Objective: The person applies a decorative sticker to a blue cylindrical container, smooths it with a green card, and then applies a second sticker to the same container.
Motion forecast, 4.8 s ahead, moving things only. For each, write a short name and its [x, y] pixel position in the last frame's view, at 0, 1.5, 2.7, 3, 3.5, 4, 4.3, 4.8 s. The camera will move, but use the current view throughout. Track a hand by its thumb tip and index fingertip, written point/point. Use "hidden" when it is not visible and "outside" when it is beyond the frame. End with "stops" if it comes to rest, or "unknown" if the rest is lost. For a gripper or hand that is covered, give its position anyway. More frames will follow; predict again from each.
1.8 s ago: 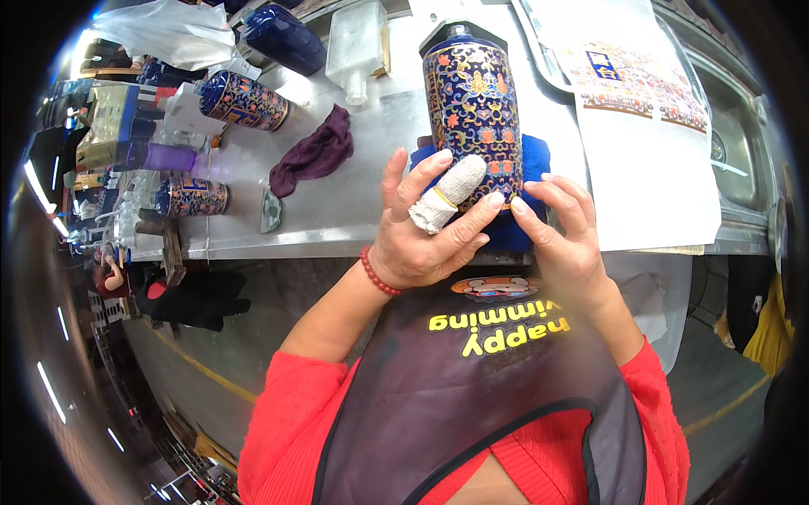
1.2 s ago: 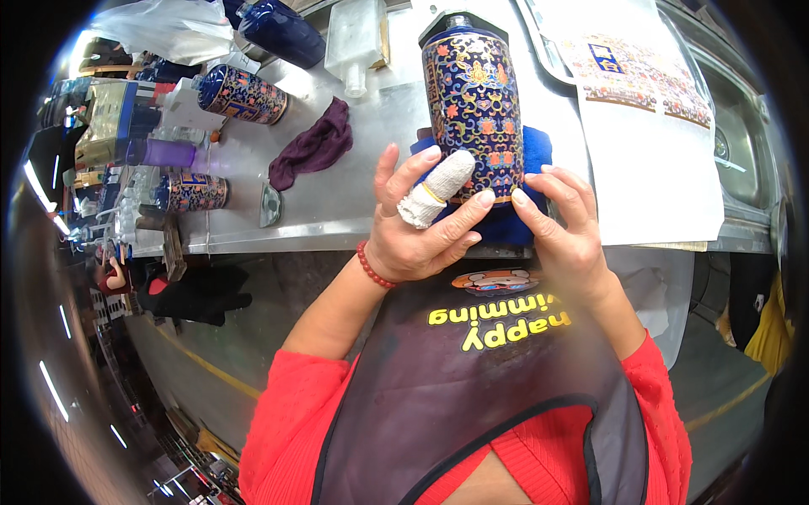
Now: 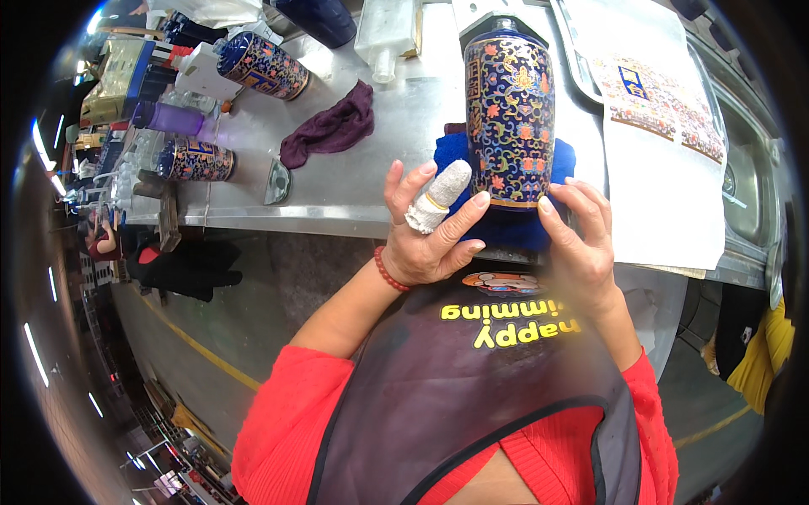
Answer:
green scraper card: hidden [598, 219] [529, 229] [518, 213] [520, 229] [531, 236] [531, 245] [567, 212]
left hand: [483, 242]/[485, 200] [502, 244]/[519, 213] [500, 201]/[489, 120] [504, 213]/[487, 119] [497, 200]/[505, 121] [511, 209]/[498, 120] [507, 213]/[484, 118] [511, 201]/[464, 110]
right hand: [558, 229]/[537, 202] [583, 217]/[591, 183] [547, 243]/[544, 232] [538, 232]/[531, 215] [535, 248]/[527, 234] [546, 239]/[544, 228] [544, 249]/[544, 233] [549, 214]/[560, 199]

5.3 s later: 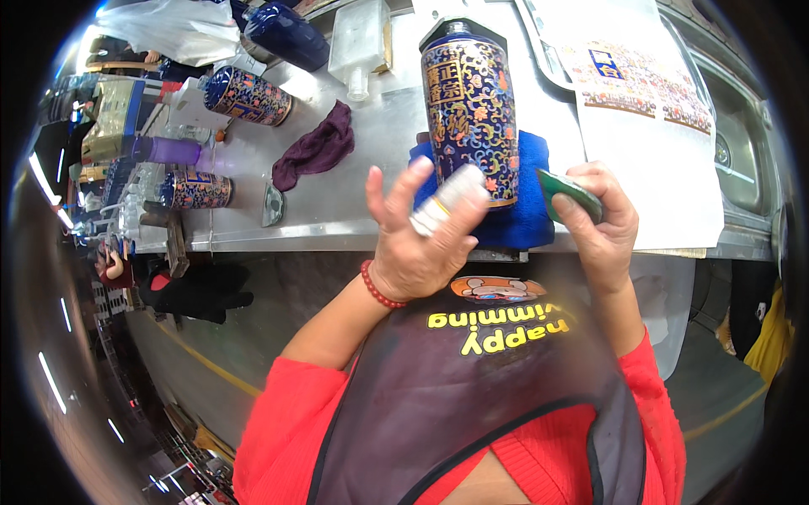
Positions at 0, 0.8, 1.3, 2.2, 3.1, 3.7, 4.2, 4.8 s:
green scraper card: [568, 196] [546, 204] [506, 210] [523, 200] [553, 150] hidden hidden hidden
left hand: [471, 223]/[483, 188] [462, 209]/[431, 146] [478, 204]/[437, 118] [493, 205]/[429, 111] [493, 223]/[459, 105] [495, 183]/[453, 77] [497, 182]/[460, 74] [488, 179]/[448, 67]
right hand: [551, 199]/[559, 187] [533, 207]/[536, 191] [517, 229]/[506, 217] [527, 227]/[512, 205] [545, 161]/[552, 148] [532, 135]/[498, 84] [532, 128]/[490, 77] [522, 133]/[482, 83]

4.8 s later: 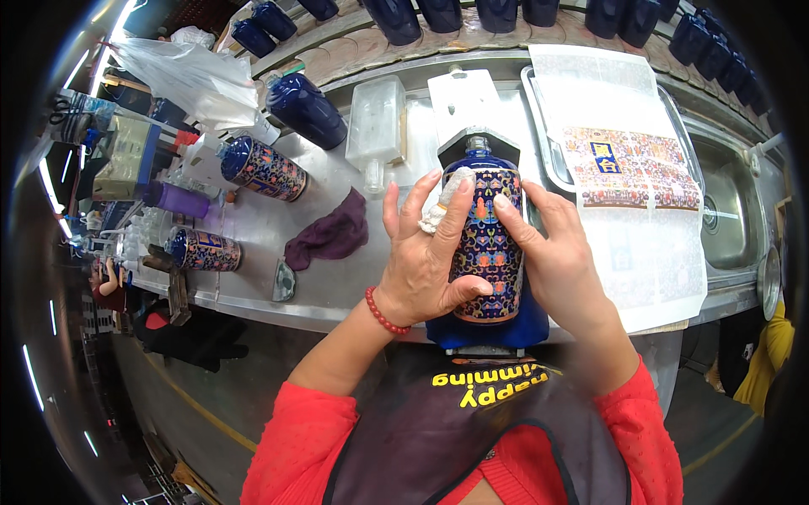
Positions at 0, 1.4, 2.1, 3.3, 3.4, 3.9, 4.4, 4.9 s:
left hand: [495, 296]/[467, 185] [504, 309]/[478, 205] [487, 291]/[470, 185] [495, 273]/[466, 171] [497, 273]/[468, 171] [502, 280]/[469, 174] [520, 322]/[506, 215] [516, 264]/[501, 171]
right hand: [526, 243]/[496, 202] [524, 243]/[509, 187] [527, 241]/[510, 184] [531, 230]/[504, 173] [530, 229]/[504, 171] [528, 231]/[506, 171] [535, 230]/[514, 169] [547, 215]/[538, 167]

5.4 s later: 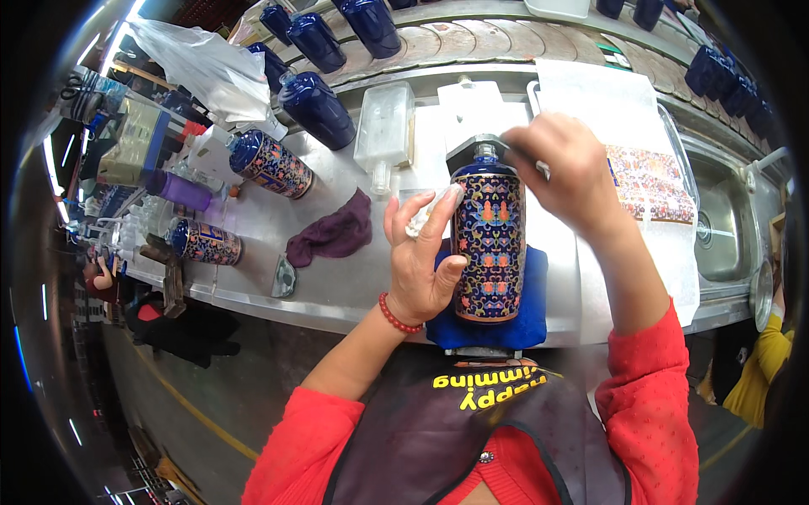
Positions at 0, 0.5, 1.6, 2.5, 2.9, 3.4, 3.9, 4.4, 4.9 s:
green scraper card: [525, 155] [541, 255] [542, 226] [524, 265] [542, 218] [556, 254] [547, 273] [556, 292] [563, 257]
left hand: [467, 265]/[450, 194] [486, 256]/[464, 178] [483, 306]/[457, 251] [490, 311]/[461, 250] [494, 314]/[457, 245] [492, 311]/[459, 240] [502, 332]/[497, 269] [488, 355]/[492, 301] [489, 325]/[495, 255]
right hand: [506, 165]/[502, 139] [536, 264]/[539, 248] [528, 244]/[525, 223] [525, 269]/[523, 247] [528, 247]/[527, 230] [550, 257]/[558, 245] [541, 286]/[548, 270] [550, 293]/[557, 281] [551, 267]/[557, 251]

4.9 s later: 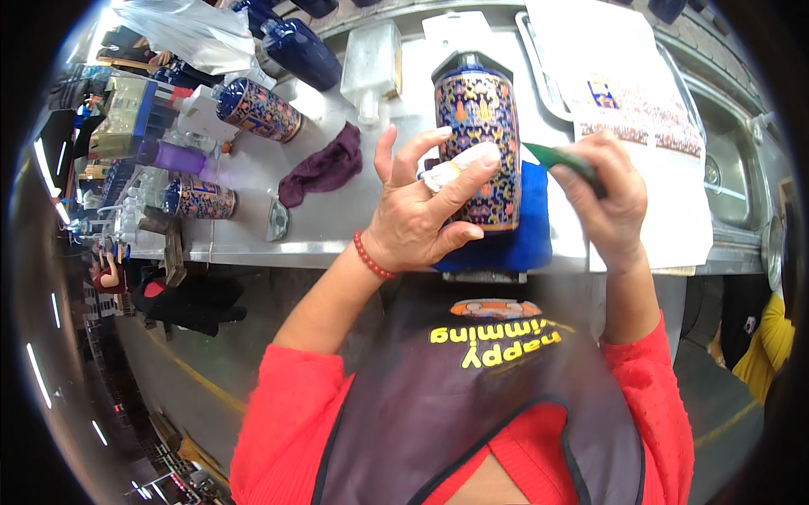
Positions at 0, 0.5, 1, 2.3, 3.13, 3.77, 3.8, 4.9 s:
blue bottle with floral decal: [478, 145] [472, 144] [468, 144] [474, 145] [485, 143] [344, 176] [321, 182] [220, 167]
green scraper card: [562, 164] [537, 208] [509, 251] [528, 239] [518, 216] [509, 196] [506, 198] hidden
left hand: [486, 236]/[487, 162] [416, 51]/[457, 70] [419, 119]/[414, 91] [484, 234]/[451, 139] [428, 58]/[458, 72] [235, 134]/[262, 109] [212, 144]/[235, 122] [266, 129]/[249, 117]
right hand: [551, 177]/[555, 156] [506, 229]/[533, 162] [524, 256]/[525, 250] [532, 245]/[538, 233] [531, 220]/[537, 174] [488, 216]/[506, 151] [483, 217]/[500, 148] [284, 38]/[287, 19]

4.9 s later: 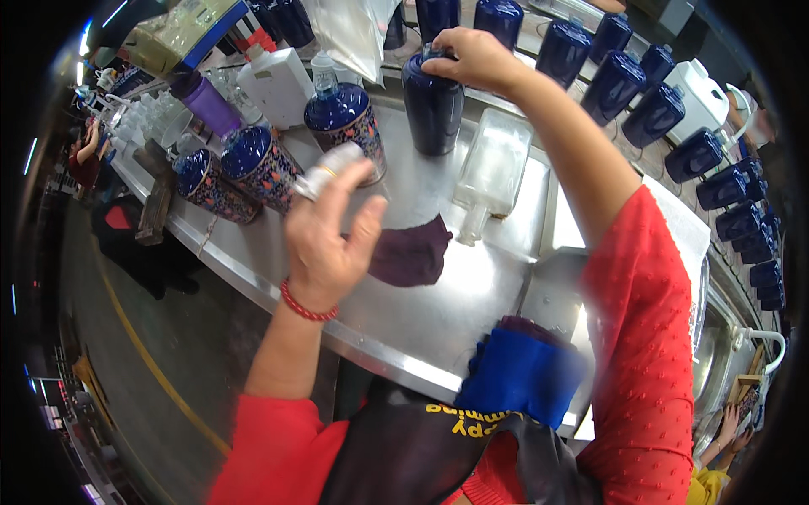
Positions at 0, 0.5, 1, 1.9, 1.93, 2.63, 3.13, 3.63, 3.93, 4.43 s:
plain dark blue bottle: [432, 101] [503, 66] [707, 245] [697, 342] [695, 345] [619, 400] [647, 427] [730, 378] [706, 362] [698, 359]
plain dark blue bottle: [497, 24] [497, 24] [514, 39] [427, 114] [427, 114] [437, 117] stops
left hand: [376, 195]/[361, 161] [441, 43]/[455, 34] [529, 4]/outside [419, 35]/[398, 39] [419, 39]/[398, 43] [643, 409]/[653, 350] [665, 440]/[675, 393] [661, 405]/[685, 309] [547, 363]/[549, 284] [505, 357]/[508, 304]
right hand: [427, 68]/[438, 45] [528, 30]/[539, 20] [768, 245]/[766, 217] [765, 334]/[768, 295] [765, 341]/[768, 300] [704, 338]/[687, 310] [706, 422]/[706, 392] [750, 386]/[747, 381] [721, 365]/[720, 372] [683, 355]/[686, 350]

